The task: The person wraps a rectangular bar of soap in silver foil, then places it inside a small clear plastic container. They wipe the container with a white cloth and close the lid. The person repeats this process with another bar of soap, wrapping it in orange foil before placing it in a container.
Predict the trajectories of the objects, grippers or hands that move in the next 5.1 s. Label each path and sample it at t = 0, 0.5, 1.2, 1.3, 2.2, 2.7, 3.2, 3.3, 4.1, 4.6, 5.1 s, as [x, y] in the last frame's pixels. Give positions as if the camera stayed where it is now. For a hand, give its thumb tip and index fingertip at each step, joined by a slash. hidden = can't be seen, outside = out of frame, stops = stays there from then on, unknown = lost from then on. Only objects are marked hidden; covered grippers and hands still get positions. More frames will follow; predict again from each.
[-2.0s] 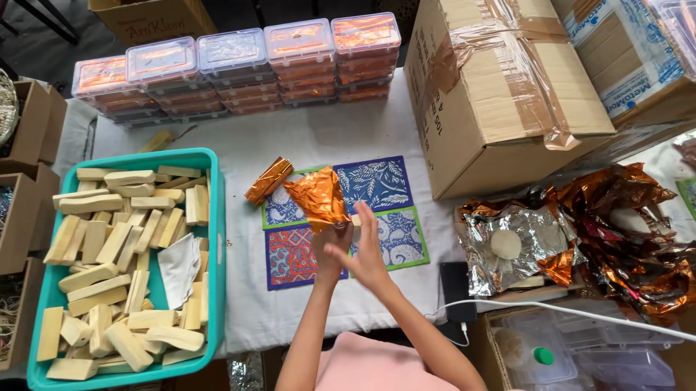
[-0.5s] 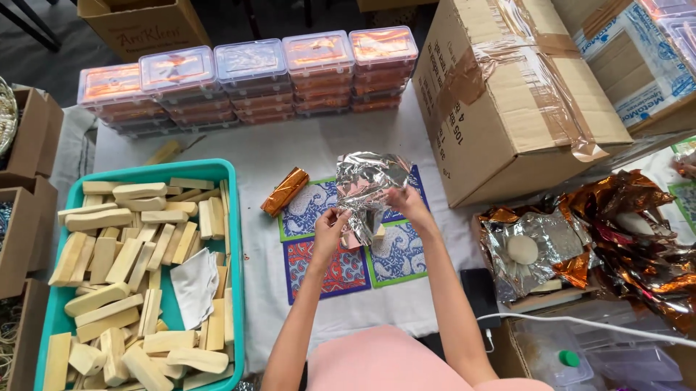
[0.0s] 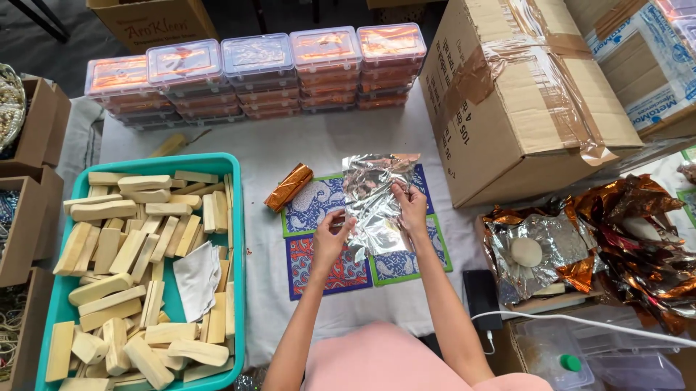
orange and silver foil sheet: [377, 202] [368, 206] [341, 196] [335, 194] [349, 214] [355, 213] [358, 218] [362, 219] [358, 216] stops
stack of pale rectangular bars: [376, 231] [376, 231] [376, 231] [366, 232] [406, 208] [371, 222] [371, 227] [369, 231] [368, 240] stops
left hand: [353, 219]/[346, 213] [341, 209]/[334, 202] [344, 233]/[356, 220] [338, 230]/[349, 214] [372, 263]/[370, 233] [375, 268]/[374, 242] [345, 254]/[339, 233] [344, 253]/[339, 230] [349, 252]/[336, 229] [358, 254]/[359, 230] [357, 248]/[354, 227]
right hand: [394, 186]/[392, 182] [391, 189]/[391, 195] [407, 212]/[407, 195] [389, 228]/[392, 200] [404, 224]/[414, 209] [375, 234]/[380, 217] [379, 239]/[381, 222] [375, 245]/[376, 227] [379, 248]/[374, 231] [379, 252]/[371, 228] [376, 242]/[372, 221]

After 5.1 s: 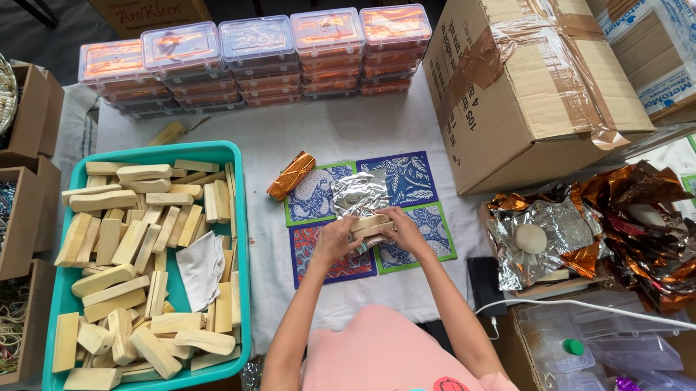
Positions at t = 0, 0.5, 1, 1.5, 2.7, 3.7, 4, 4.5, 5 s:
left hand: [360, 238]/[357, 217] [360, 242]/[356, 218] [357, 246]/[352, 223] [355, 247]/[350, 222] [354, 244]/[356, 226] [350, 223]/[349, 220] [342, 221]/[334, 224] [336, 228]/[328, 222] [352, 227]/[330, 201]
right hand: [379, 232]/[375, 211] [382, 240]/[377, 215] [388, 241]/[379, 219] [387, 240]/[380, 217] [382, 242]/[378, 215] [383, 218]/[388, 212] stops

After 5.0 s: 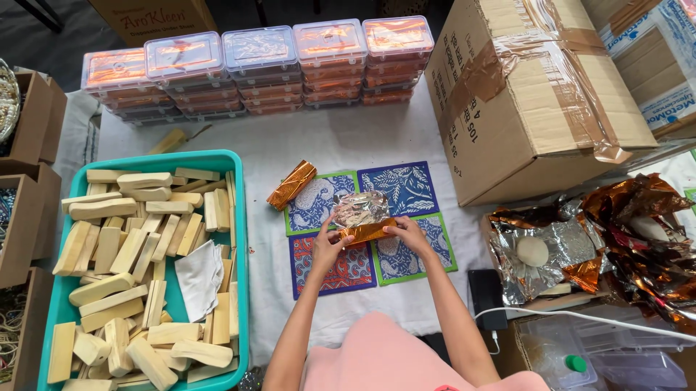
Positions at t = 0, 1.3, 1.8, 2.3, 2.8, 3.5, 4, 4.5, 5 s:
left hand: [354, 238]/[332, 212] [338, 251]/[331, 228] [365, 247]/[366, 229] [365, 244]/[367, 226] [360, 241]/[367, 224] [358, 237]/[364, 213] [366, 223]/[358, 208] [347, 208]/[344, 203] [362, 216]/[353, 203]
right hand: [383, 228]/[386, 224] [384, 229]/[387, 227] [384, 231]/[387, 228] [378, 245]/[372, 225] [383, 241]/[374, 222] [377, 236]/[371, 212] stops

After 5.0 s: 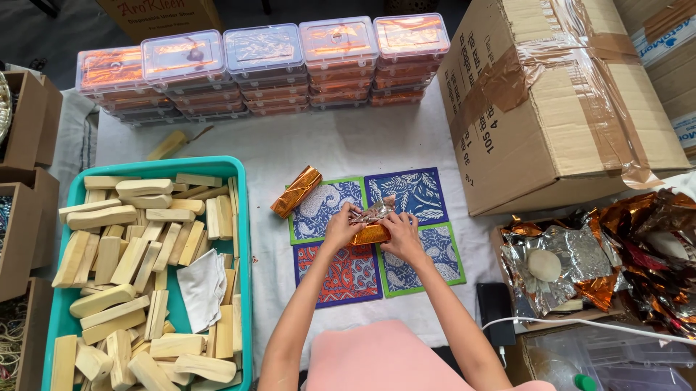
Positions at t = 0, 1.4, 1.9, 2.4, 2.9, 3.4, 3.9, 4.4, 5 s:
orange and silver foil sheet: [370, 225] [372, 234] [372, 234] [374, 235] [373, 236] [370, 238] [371, 246] [371, 240] [373, 237]
left hand: [367, 225]/[358, 211] [365, 248]/[365, 234] [352, 247]/[365, 234] [351, 249]/[365, 237] [350, 250]/[364, 236] [355, 234]/[363, 228] [361, 245]/[361, 240] [362, 254]/[356, 234] [362, 235]/[351, 230]
right hand: [383, 247]/[379, 222] [383, 238]/[385, 225] [391, 253]/[396, 235] [405, 237]/[417, 215] [387, 246]/[382, 236] [390, 242]/[380, 227] [387, 249]/[382, 235] [387, 240]/[384, 220] [391, 228]/[393, 220]

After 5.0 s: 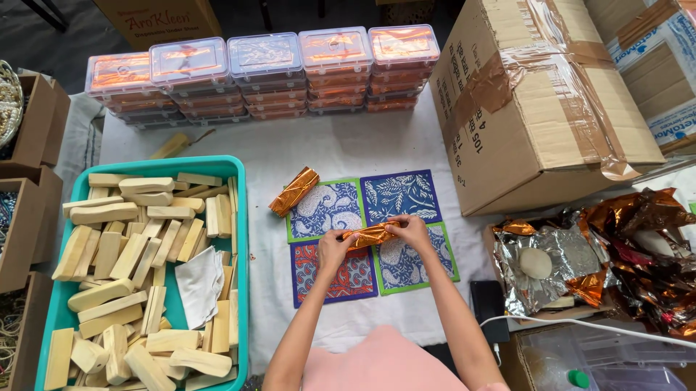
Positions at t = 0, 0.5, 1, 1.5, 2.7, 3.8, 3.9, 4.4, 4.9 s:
orange and silver foil sheet: [370, 236] [367, 235] [369, 236] [372, 241] [371, 249] [390, 268] [383, 259] [365, 245] [351, 241]
left hand: [359, 233]/[348, 229] [368, 253]/[358, 213] [366, 253]/[360, 214] [363, 251]/[361, 234] [369, 251]/[372, 248] [368, 277]/[370, 258] [366, 273]/[362, 257] [360, 256]/[354, 258] [346, 261]/[343, 256]
right hand: [386, 226]/[389, 219] [376, 253]/[367, 208] [382, 243]/[370, 219] [379, 252]/[372, 229] [378, 240]/[374, 238] [391, 250]/[373, 252] [403, 234]/[377, 251] [378, 242]/[372, 244] [365, 237]/[363, 238]

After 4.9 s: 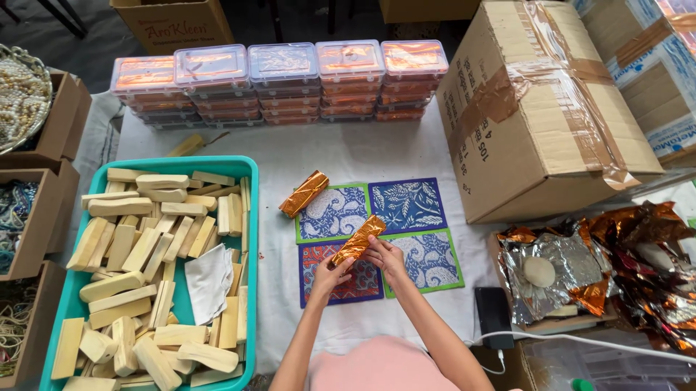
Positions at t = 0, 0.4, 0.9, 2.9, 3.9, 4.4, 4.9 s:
orange and silver foil sheet: [358, 241] [328, 216] [314, 206] stops
left hand: [352, 260]/[349, 256] [314, 233]/[315, 232] [300, 222]/[298, 225] [399, 291]/[393, 262] [397, 293]/[395, 264] [401, 286]/[396, 259] [398, 281]/[394, 258]
right hand: [372, 238]/[369, 239] [341, 212]/[340, 214] [326, 203]/[329, 207] outside/[269, 346] [373, 278]/[385, 252] [471, 371]/[463, 376] outside/[678, 296]

